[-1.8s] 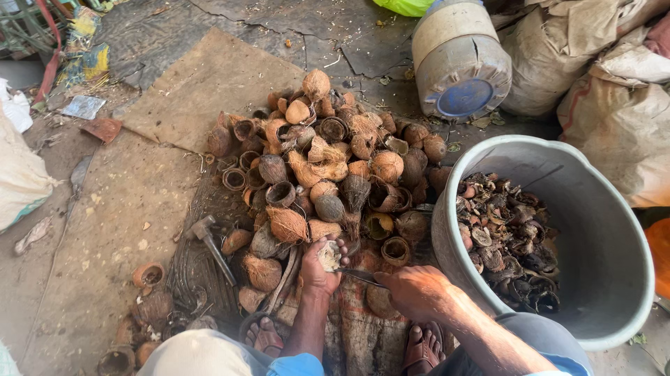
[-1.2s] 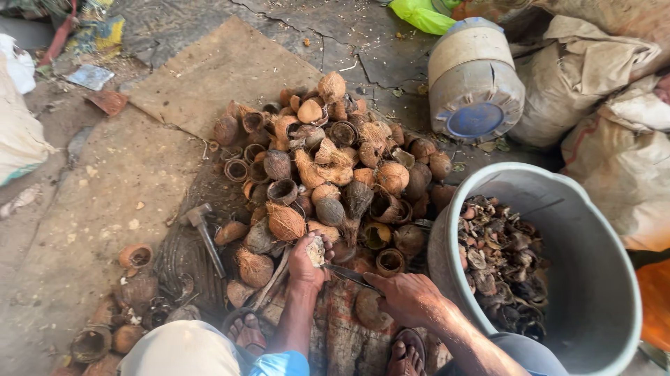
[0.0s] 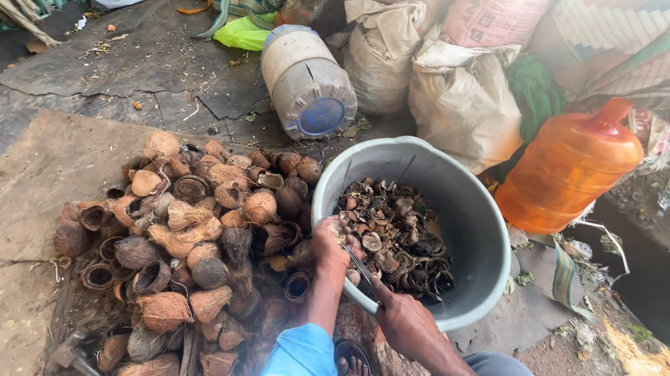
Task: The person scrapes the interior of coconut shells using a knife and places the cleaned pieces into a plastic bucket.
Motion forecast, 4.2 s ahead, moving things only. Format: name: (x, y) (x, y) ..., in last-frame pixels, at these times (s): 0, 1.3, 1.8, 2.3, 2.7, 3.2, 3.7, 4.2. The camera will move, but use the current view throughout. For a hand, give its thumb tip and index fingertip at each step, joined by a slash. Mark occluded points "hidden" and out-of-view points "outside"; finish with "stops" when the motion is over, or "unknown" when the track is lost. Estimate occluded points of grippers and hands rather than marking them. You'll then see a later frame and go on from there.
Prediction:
left hand: (334, 220)/(339, 217) (341, 224)/(349, 222) (334, 215)/(340, 215) (345, 226)/(353, 225) (338, 222)/(342, 220) (337, 219)/(343, 217) (333, 222)/(347, 225) (338, 227)/(352, 232)
right hand: (380, 311)/(376, 276) (383, 312)/(371, 277) (372, 299)/(366, 283) (389, 306)/(373, 274) (363, 307)/(363, 270) (366, 293)/(362, 268) (382, 314)/(370, 279) (385, 317)/(368, 282)

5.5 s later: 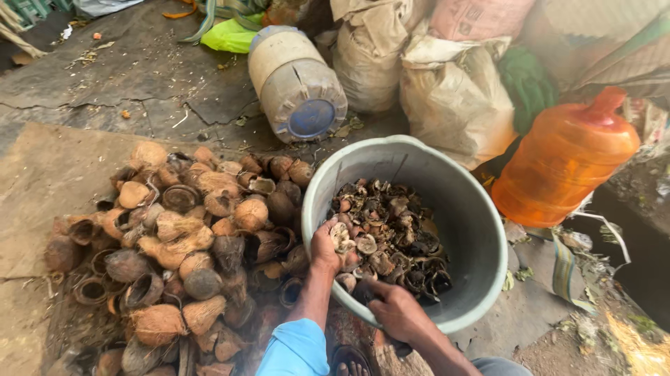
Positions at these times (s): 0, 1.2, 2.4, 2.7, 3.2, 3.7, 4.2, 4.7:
steel knife with dark handle: (361, 288) (358, 289) (369, 264) (364, 272) (366, 268) (359, 272) (357, 276) (366, 267)
right hand: (378, 307)/(367, 281) (373, 313)/(363, 281) (370, 296)/(380, 261) (380, 311)/(377, 279) (386, 305)/(380, 276) (372, 309)/(369, 285) (361, 297)/(360, 274) (383, 305)/(378, 280)

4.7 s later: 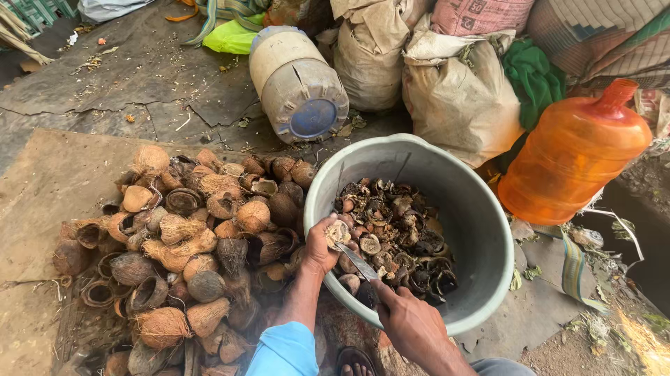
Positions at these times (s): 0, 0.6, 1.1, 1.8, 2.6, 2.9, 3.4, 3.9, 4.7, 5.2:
steel knife with dark handle: (364, 268) (367, 272) (377, 265) (369, 270) (358, 272) (363, 271) (371, 269) (358, 261) (375, 248) (350, 268)
right hand: (382, 307)/(377, 282) (383, 310)/(379, 288) (390, 305)/(387, 280) (385, 308)/(380, 286) (368, 299)/(369, 280) (371, 299)/(370, 273) (385, 309)/(380, 279) (371, 302)/(369, 277) (382, 286)/(385, 258) (370, 306)/(366, 282)

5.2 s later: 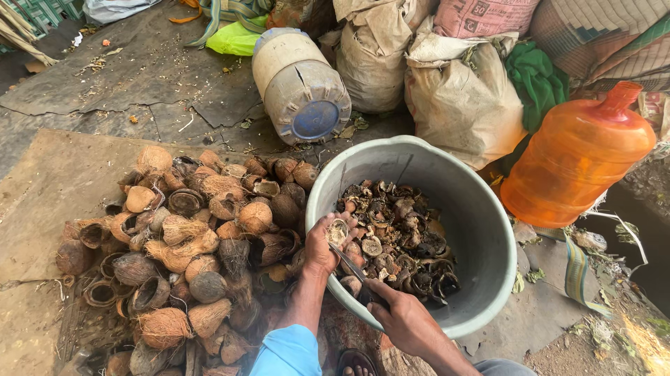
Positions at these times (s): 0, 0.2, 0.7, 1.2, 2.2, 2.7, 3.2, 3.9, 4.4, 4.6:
steel knife with dark handle: (353, 269) (357, 271) (357, 272) (356, 269) (352, 270) (346, 273) (351, 270) (366, 272) (357, 273) (354, 273)
right hand: (373, 308)/(369, 284) (373, 308)/(371, 282) (367, 316)/(365, 285) (366, 305)/(363, 280) (367, 309)/(365, 284) (347, 299)/(349, 269) (353, 292)/(354, 271) (388, 312)/(380, 289) (374, 319)/(367, 290) (366, 307)/(365, 285)

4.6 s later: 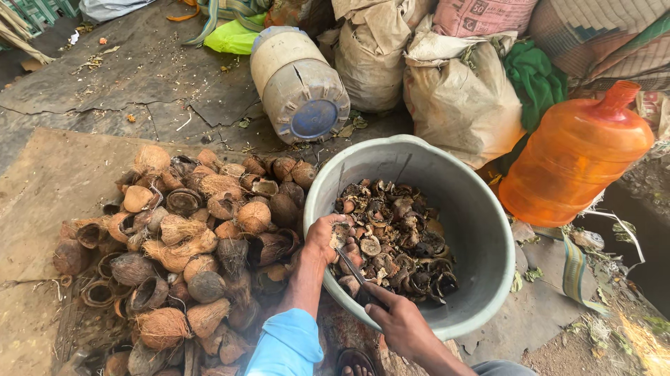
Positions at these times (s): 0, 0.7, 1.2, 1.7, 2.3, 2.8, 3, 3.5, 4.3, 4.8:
steel knife with dark handle: (354, 272) (365, 270) (362, 266) (374, 261) (371, 269) (365, 271) (359, 270) (366, 267) stops
left hand: (341, 216)/(350, 221) (339, 214)/(348, 219) (339, 216)/(353, 218) (335, 207)/(346, 212) (332, 202)/(353, 220) (339, 211)/(360, 225) (336, 211)/(352, 218) (333, 209)/(352, 217) stops
right hand: (366, 305)/(365, 283) (385, 311)/(379, 285) (377, 304)/(372, 282) (387, 300)/(385, 276) (393, 310)/(383, 285) (381, 309)/(375, 283) (371, 308)/(368, 281) (376, 301)/(374, 272) (389, 310)/(379, 281) (386, 308)/(377, 277)

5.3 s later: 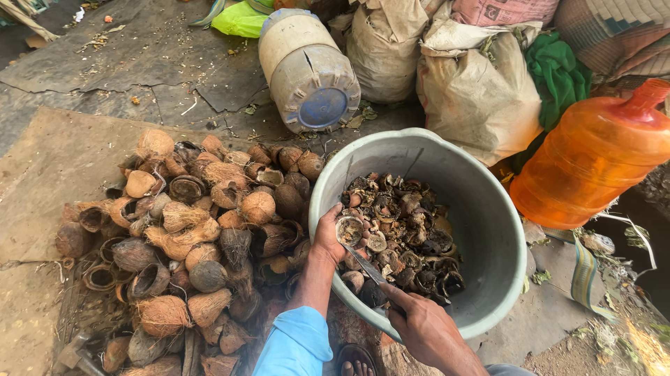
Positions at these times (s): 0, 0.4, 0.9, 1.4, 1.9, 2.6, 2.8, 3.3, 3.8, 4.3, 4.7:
steel knife with dark handle: (371, 272) (363, 271) (370, 265) (365, 255) (379, 255) (380, 238) (379, 225) (301, 250) (246, 238) (275, 222) (292, 240)
small coconut shell with pale flesh: (350, 230) (348, 230) (346, 221) (347, 219) (346, 222) (320, 227) (246, 250) hidden hidden hidden hidden
round brown coconut half shell: hidden hidden hidden hidden hidden hidden (301, 360) (301, 360) (301, 360) (291, 317) (255, 295)
left hand: (337, 204)/(360, 215) (346, 211)/(357, 216) (336, 206)/(349, 209) (336, 203)/(351, 208) (343, 208)/(354, 216) (299, 206)/(323, 205) (239, 221)/(252, 226) outside (306, 346)/(291, 328) (310, 330)/(285, 302) (214, 300)/(263, 269)
right hand: (390, 314)/(383, 285) (379, 309)/(376, 283) (372, 291)/(374, 268) (374, 294)/(375, 271) (379, 282)/(383, 262) (383, 270)/(386, 241) (381, 267)/(386, 241) (312, 297)/(329, 255) (273, 293)/(283, 259) (292, 277)/(307, 250) (309, 293)/(323, 266)

